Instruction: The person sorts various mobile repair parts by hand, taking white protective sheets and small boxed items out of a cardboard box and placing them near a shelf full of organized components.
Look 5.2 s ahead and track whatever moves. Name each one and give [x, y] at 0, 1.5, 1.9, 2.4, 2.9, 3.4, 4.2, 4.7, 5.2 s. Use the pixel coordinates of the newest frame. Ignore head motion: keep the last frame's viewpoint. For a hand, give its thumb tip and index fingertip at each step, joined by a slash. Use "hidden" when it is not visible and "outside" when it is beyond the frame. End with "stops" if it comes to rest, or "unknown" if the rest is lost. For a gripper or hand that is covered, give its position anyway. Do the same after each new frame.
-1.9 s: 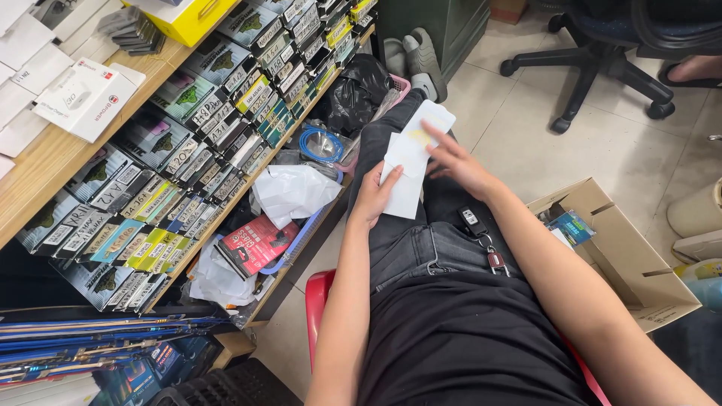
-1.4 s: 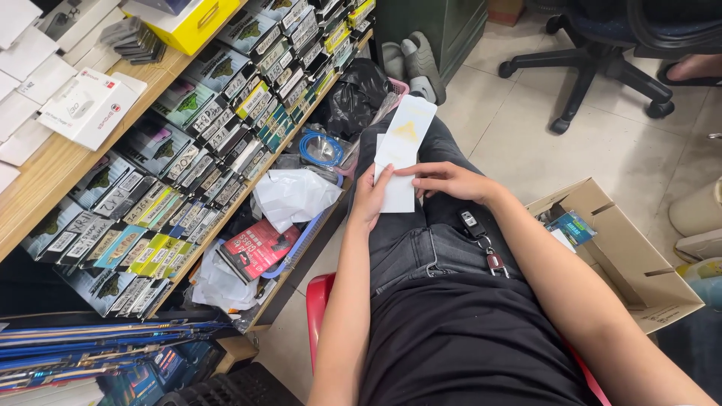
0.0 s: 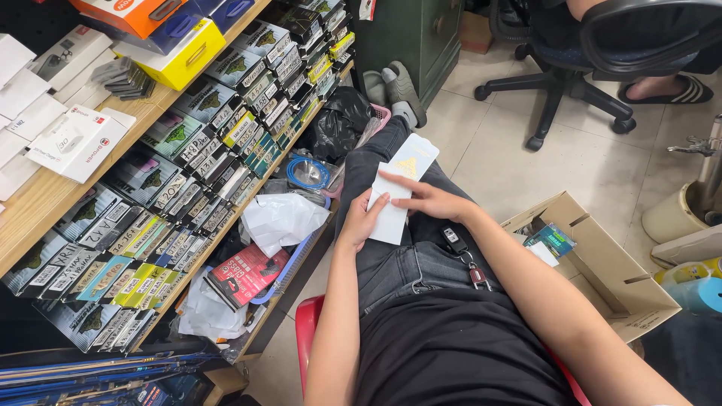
screen protector with yellow logo: [408, 165] [392, 157] [393, 154] [403, 160] [414, 165] [410, 158] [424, 147] [421, 139] [422, 141]
left hand: [391, 194]/[393, 194] [379, 186]/[382, 186] [379, 187]/[382, 187] [385, 192]/[388, 189] [393, 196]/[395, 194] [389, 193]/[391, 189] stops
right hand: [390, 202]/[380, 172] [396, 191]/[383, 177] [404, 174]/[391, 169] [390, 196]/[377, 175] [412, 162]/[421, 131] [401, 180]/[388, 165] [428, 152]/[427, 148] [425, 148]/[427, 142] [425, 150]/[426, 142]

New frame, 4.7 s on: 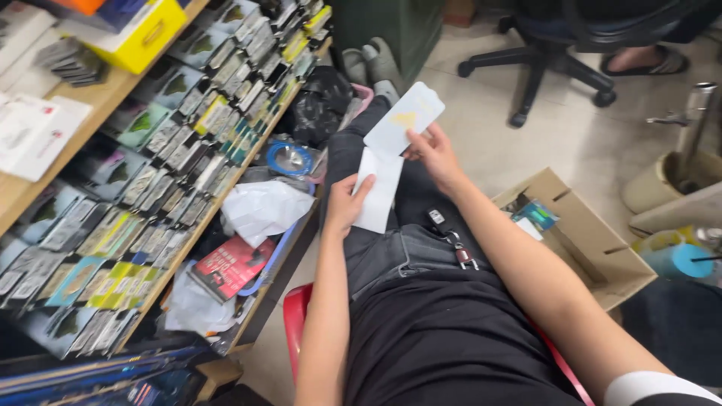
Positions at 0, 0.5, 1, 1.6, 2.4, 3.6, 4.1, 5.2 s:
white paper sleeve: [377, 191] [377, 191] [377, 194] [377, 196] [380, 197] [535, 192] [516, 244] hidden
screen protector with yellow logo: [404, 120] [405, 122] [409, 118] [411, 117] [394, 146] hidden hidden hidden
stack of white paper sleeves: [528, 229] [528, 229] [528, 229] [528, 229] [528, 229] [528, 229] hidden [520, 198]
left hand: [374, 176]/[373, 177] [373, 173]/[374, 174] [376, 176]/[377, 181] [381, 182]/[381, 182] [376, 181]/[383, 184] [363, 171]/[373, 167] [373, 168]/[384, 166] [386, 150]/[404, 160]
right hand: [409, 129]/[410, 122] [408, 131]/[409, 122] [412, 127]/[413, 123] [413, 125]/[416, 121] [401, 149]/[409, 112] [566, 182]/[564, 185] [542, 239]/[544, 241] [503, 230]/[518, 234]

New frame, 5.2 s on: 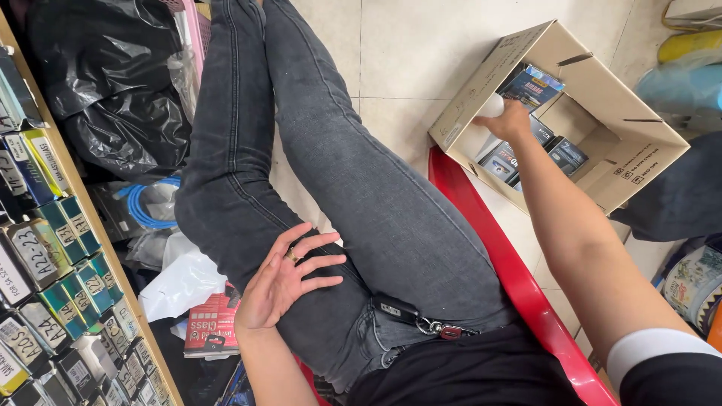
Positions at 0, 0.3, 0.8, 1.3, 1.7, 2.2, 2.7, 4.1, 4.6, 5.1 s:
stack of white paper sleeves: [491, 107] [497, 127] [579, 107] [418, 316] [398, 328] [357, 316] [370, 337] [233, 350] [212, 381] outside
dark blue screen protector box: [528, 89] [528, 89] [528, 89] [528, 89] [528, 89] [528, 89] [510, 104] [305, 328] outside outside
left hand: [276, 255]/[310, 227] [277, 257]/[312, 228] [295, 238]/[319, 206] [379, 345]/[444, 213] [377, 344]/[424, 255] [348, 319]/[345, 227] [371, 321]/[370, 267] [169, 372]/[176, 323] [162, 405]/[146, 365] outside
right hand: [472, 119]/[491, 111] [488, 132]/[508, 124] [585, 126]/[603, 94] [442, 330]/[420, 279] [411, 339]/[397, 265] [533, 112]/[562, 104] [519, 97]/[533, 93] [301, 361]/[264, 313] outside outside

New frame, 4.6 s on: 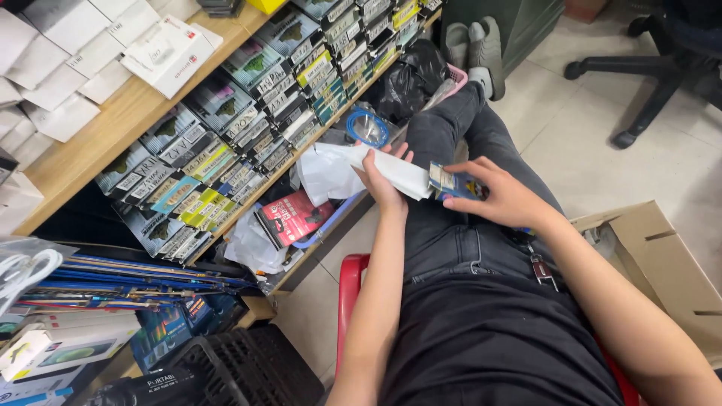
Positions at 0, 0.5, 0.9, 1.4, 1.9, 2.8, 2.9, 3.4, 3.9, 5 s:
stack of white paper sleeves: [386, 171] [390, 168] [392, 166] [394, 166] [397, 167] [399, 167] [402, 164] [439, 138] hidden hidden
dark blue screen protector box: [474, 192] [478, 192] [486, 195] [482, 194] [486, 195] [481, 196] [481, 196] [493, 188] [512, 174] [505, 189]
left hand: [371, 148]/[360, 142] [369, 146]/[354, 136] [369, 143]/[356, 138] [380, 145]/[354, 134] [382, 144]/[362, 130] [386, 143]/[367, 135] [392, 140]/[368, 129] [443, 139]/[441, 120] [464, 147]/[459, 115] [473, 154]/[471, 152]
right hand: [444, 205]/[444, 169] [453, 200]/[449, 167] [456, 203]/[449, 171] [456, 201]/[448, 168] [457, 203]/[448, 171] [455, 203]/[445, 172] [452, 205]/[443, 173] [466, 167]/[463, 138] [504, 133]/[485, 119] [506, 143]/[478, 131]

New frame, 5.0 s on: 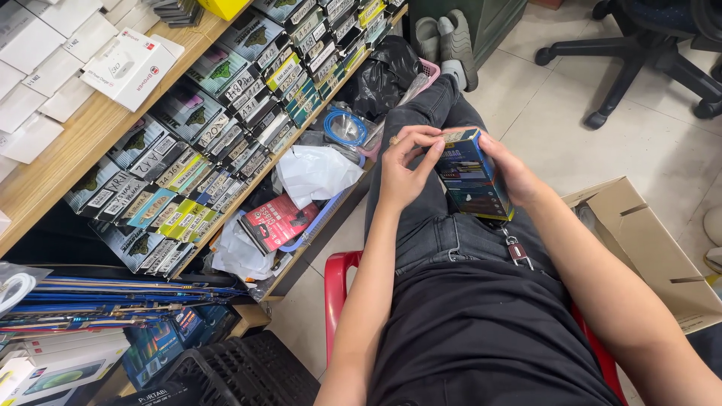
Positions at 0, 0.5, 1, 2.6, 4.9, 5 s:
dark blue screen protector box: [474, 175] [464, 178] [446, 154] hidden [114, 271] [109, 272]
left hand: [444, 144]/[442, 142] [445, 148]/[442, 135] [437, 153]/[426, 129] [234, 230]/[205, 222] [137, 299]/[124, 292] [136, 297]/[125, 289]
right hand: [476, 131]/[450, 121] [458, 151]/[456, 136] [458, 147]/[462, 114] [579, 144]/[569, 149] unknown

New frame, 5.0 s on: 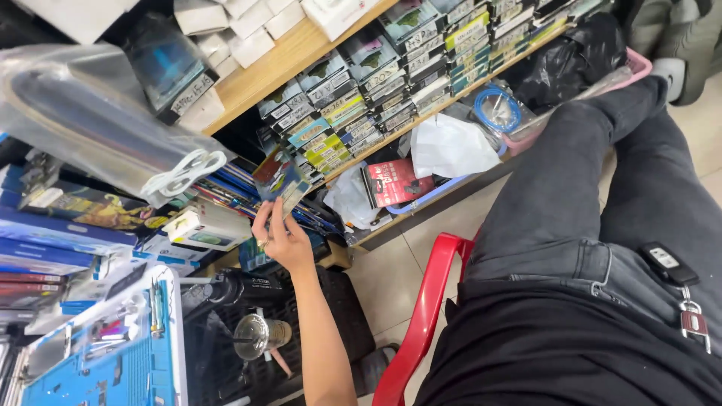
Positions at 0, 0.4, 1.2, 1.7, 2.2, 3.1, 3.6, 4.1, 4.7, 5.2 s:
dark blue screen protector box: [280, 180] [281, 175] [262, 154] [270, 161] stops
silver anti-static screen protector box: hidden hidden outside [672, 160] [658, 177] [681, 171] outside outside outside hidden
stack of white protective sheets: hidden hidden hidden hidden hidden hidden [594, 158] [568, 163] [535, 164] [517, 168]
left hand: [283, 208]/[279, 199] [283, 201]/[281, 189] [292, 174]/[270, 165] [613, 136]/[604, 121] [569, 155]/[580, 160] [593, 163]/[610, 174] [562, 154]/[565, 148] [547, 147]/[552, 139] [524, 141]/[543, 139] [507, 147]/[546, 132]

